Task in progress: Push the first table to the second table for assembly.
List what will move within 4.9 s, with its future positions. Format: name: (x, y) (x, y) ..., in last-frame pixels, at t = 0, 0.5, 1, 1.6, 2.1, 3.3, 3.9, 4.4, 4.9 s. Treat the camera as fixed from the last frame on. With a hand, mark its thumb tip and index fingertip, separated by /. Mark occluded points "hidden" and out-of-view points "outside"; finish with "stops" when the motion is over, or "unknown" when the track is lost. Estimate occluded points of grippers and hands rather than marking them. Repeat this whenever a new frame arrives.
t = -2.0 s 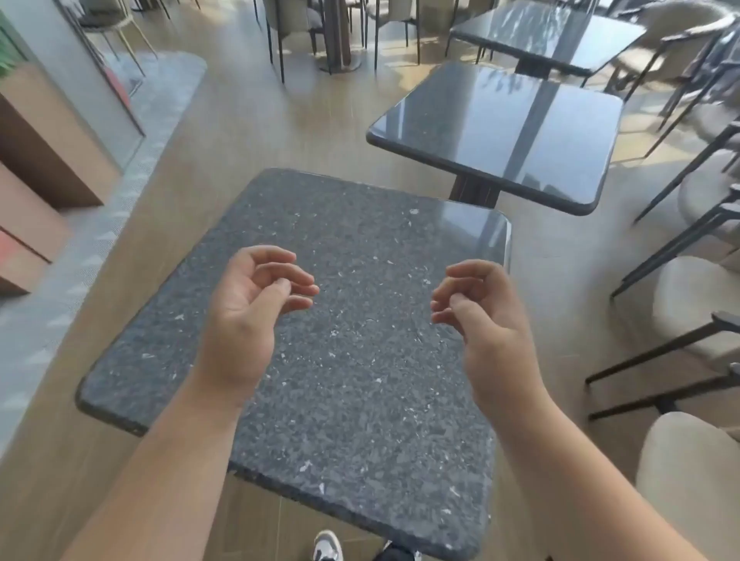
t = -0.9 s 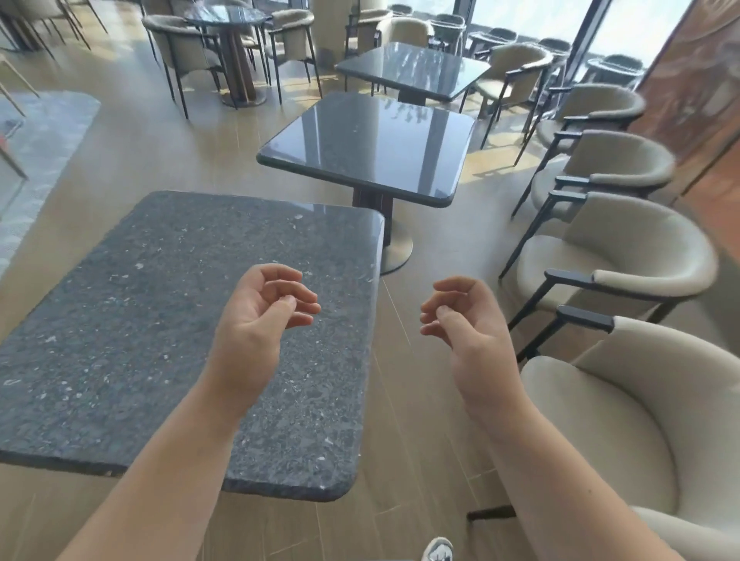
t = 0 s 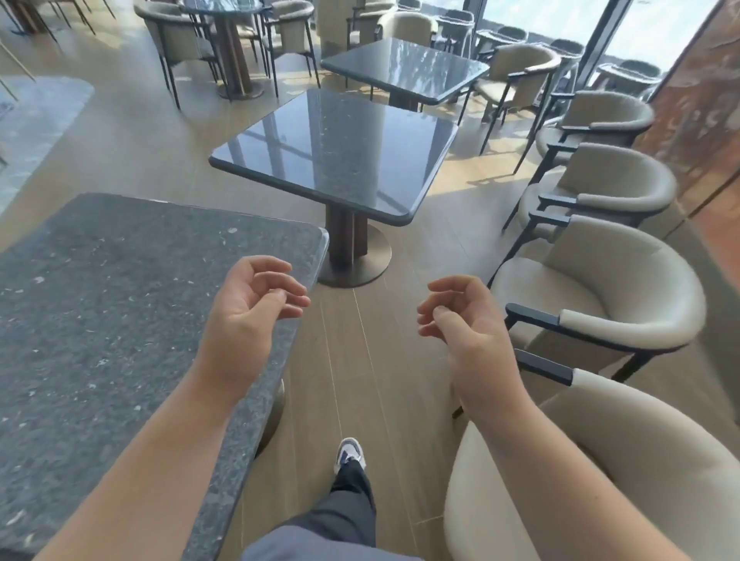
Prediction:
square dark speckled stone table: (121, 330) (121, 330) (121, 330) (121, 330) (144, 342) (161, 339) (166, 330) (179, 346) (187, 343)
left hand: (279, 291)/(289, 272) (293, 160)/(300, 145) (265, 170)/(268, 156) (321, 225)/(323, 223) (302, 256)/(305, 259) (330, 281)/(334, 282) (337, 258)/(338, 262) (357, 292)/(359, 298) (357, 294)/(359, 303)
right hand: (439, 310)/(428, 292) (395, 171)/(386, 159) (349, 160)/(338, 152) (334, 213)/(331, 217) (312, 233)/(315, 246) (347, 251)/(347, 259) (331, 244)/(340, 255) (358, 277)/(364, 288) (365, 284)/(363, 294)

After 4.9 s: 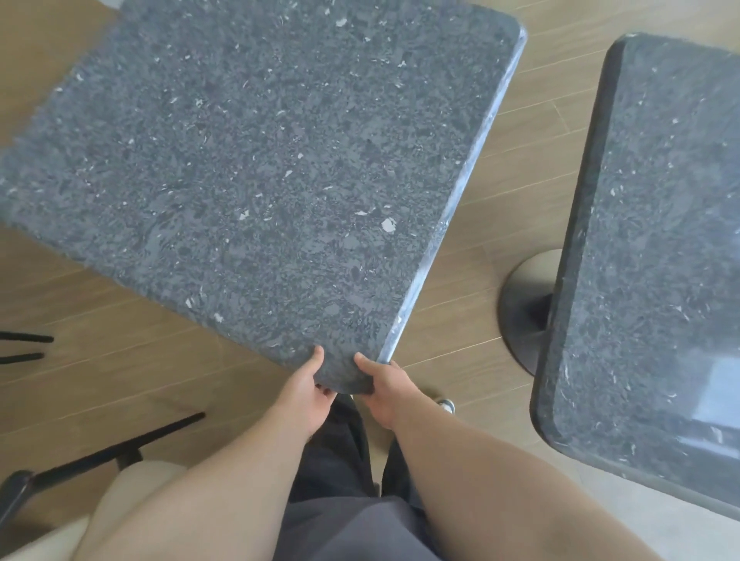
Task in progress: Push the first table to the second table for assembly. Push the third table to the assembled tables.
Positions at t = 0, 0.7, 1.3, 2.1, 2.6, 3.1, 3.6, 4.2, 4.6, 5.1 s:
square dark speckled stone table: (272, 150) (299, 142) (302, 160) (301, 150) (309, 153) (313, 128) stops
left hand: (325, 344)/(330, 349) (407, 330)/(410, 337) (423, 329)/(419, 334) (413, 309)/(426, 316) (458, 298)/(468, 304) (332, 348)/(341, 343) outside outside outside outside
right hand: (349, 357)/(356, 354) (436, 340)/(431, 339) (453, 332)/(447, 331) (467, 326)/(455, 332) (506, 305)/(500, 316) (428, 333)/(438, 341) (116, 278)/(121, 272) outside outside outside

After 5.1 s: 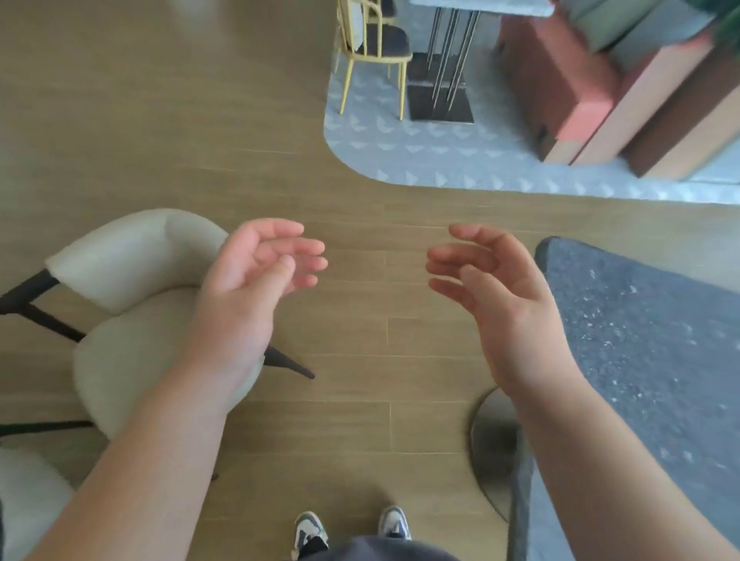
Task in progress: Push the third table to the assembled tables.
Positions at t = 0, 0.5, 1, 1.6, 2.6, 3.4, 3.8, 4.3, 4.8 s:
left hand: (284, 261)/(300, 232) (464, 112)/(476, 98) (558, 28)/(570, 20) outside outside outside outside outside outside
right hand: (470, 274)/(453, 235) (597, 149)/(592, 123) (661, 56)/(662, 32) (704, 37)/(714, 14) outside outside outside outside outside

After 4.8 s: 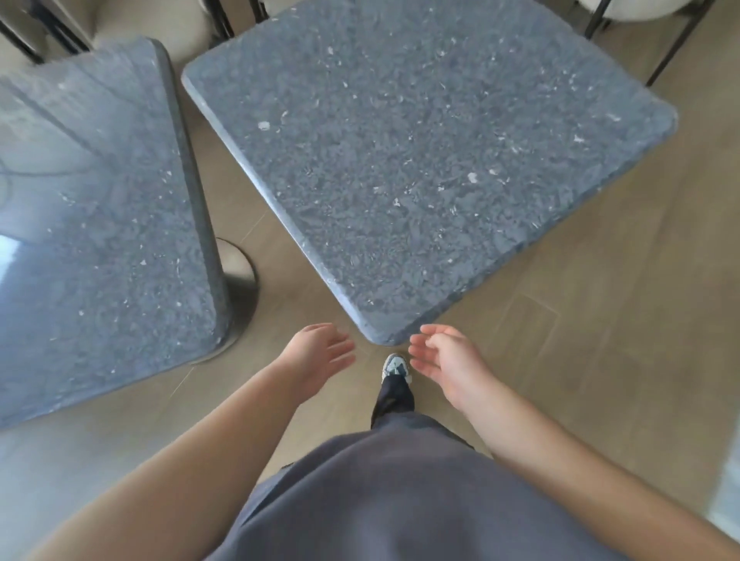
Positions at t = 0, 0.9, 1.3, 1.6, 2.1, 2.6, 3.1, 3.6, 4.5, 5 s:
square dark speckled stone table: (422, 127) (399, 144) (378, 145) (360, 152) (383, 151) (378, 158) (348, 162) (340, 156) (350, 167) (332, 172)
left hand: (339, 336)/(341, 331) (371, 305)/(381, 312) (357, 307)/(366, 314) (320, 308)/(329, 318) (317, 312)/(327, 316) (324, 316)/(344, 321) (313, 309)/(335, 330) (271, 309)/(291, 324) (283, 310)/(323, 325) (274, 305)/(307, 326)
right hand: (430, 347)/(420, 333) (415, 304)/(406, 311) (399, 304)/(386, 318) (361, 312)/(356, 321) (371, 322)/(367, 321) (391, 299)/(382, 306) (380, 297)/(370, 305) (341, 305)/(337, 311) (393, 283)/(378, 300) (383, 288)/(369, 303)

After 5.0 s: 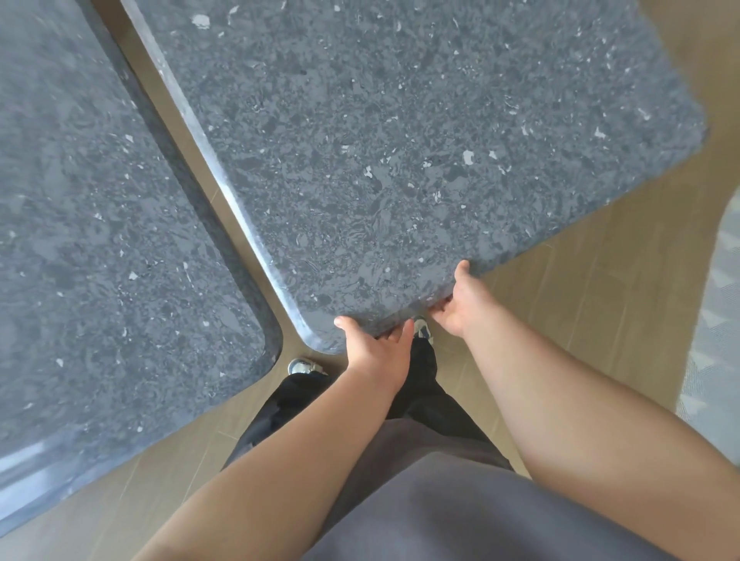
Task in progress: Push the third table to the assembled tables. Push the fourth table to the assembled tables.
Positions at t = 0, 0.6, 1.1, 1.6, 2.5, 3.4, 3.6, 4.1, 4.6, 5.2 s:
square dark speckled stone table: (405, 116) (401, 112) (397, 118) (367, 50) stops
left hand: (342, 304)/(372, 317) (332, 307)/(369, 315) (332, 308)/(370, 319) (478, 358)/(482, 345) unknown
right hand: (461, 259)/(434, 277) (450, 264)/(424, 282) (441, 282)/(428, 287) (637, 328)/(601, 316) unknown

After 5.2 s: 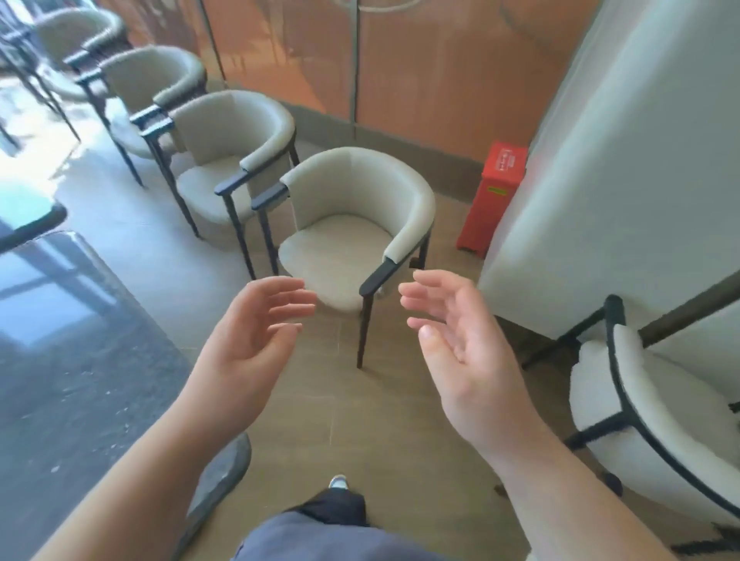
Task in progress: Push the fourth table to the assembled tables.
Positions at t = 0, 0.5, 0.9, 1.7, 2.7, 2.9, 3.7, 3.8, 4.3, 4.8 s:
square dark speckled stone table: (75, 393) (75, 393) (75, 393) (75, 393) (75, 393) (75, 393) outside outside outside outside
left hand: (289, 322)/(299, 286) (225, 191)/(227, 165) (156, 157)/(151, 142) outside (36, 268)/(23, 274) (57, 252)/(48, 256) (103, 266)/(97, 274) (89, 275)/(91, 280) (83, 288)/(91, 288) (79, 285)/(93, 289)
right hand: (427, 327)/(416, 282) (303, 171)/(287, 152) (238, 134)/(222, 121) (58, 172)/(38, 172) (20, 228)/(15, 240) (41, 218)/(38, 229) (68, 240)/(75, 251) (56, 244)/(71, 253) (56, 241)/(65, 244) (51, 239)/(64, 247)

